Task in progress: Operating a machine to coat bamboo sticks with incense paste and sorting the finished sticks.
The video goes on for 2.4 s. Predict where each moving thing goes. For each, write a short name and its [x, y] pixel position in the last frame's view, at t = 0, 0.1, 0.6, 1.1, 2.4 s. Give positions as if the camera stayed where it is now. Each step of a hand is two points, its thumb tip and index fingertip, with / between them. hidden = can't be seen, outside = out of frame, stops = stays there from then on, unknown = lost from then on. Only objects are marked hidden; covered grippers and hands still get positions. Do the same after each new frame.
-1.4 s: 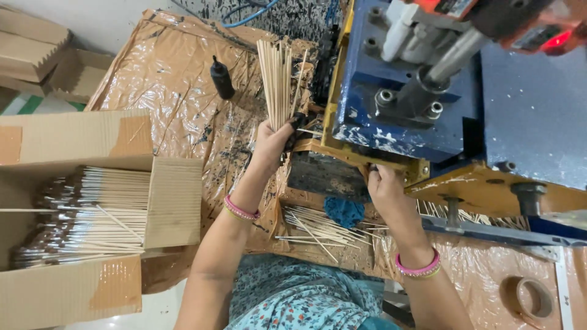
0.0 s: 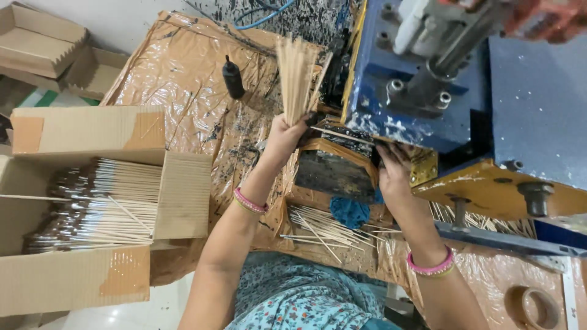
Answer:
bundle of bamboo sticks: [294, 81] [295, 80] [262, 118] [315, 189] [249, 166]
single bamboo stick: [342, 136] [324, 130] [365, 153] [339, 204] hidden
left hand: [304, 119]/[307, 120] [306, 121]/[309, 121] [287, 146]/[293, 147] [297, 206]/[300, 204] [271, 189]/[277, 186]
right hand: [383, 163]/[378, 145] [385, 170]/[383, 152] [420, 186]/[419, 181] [383, 213]/[382, 199] [453, 223]/[464, 210]

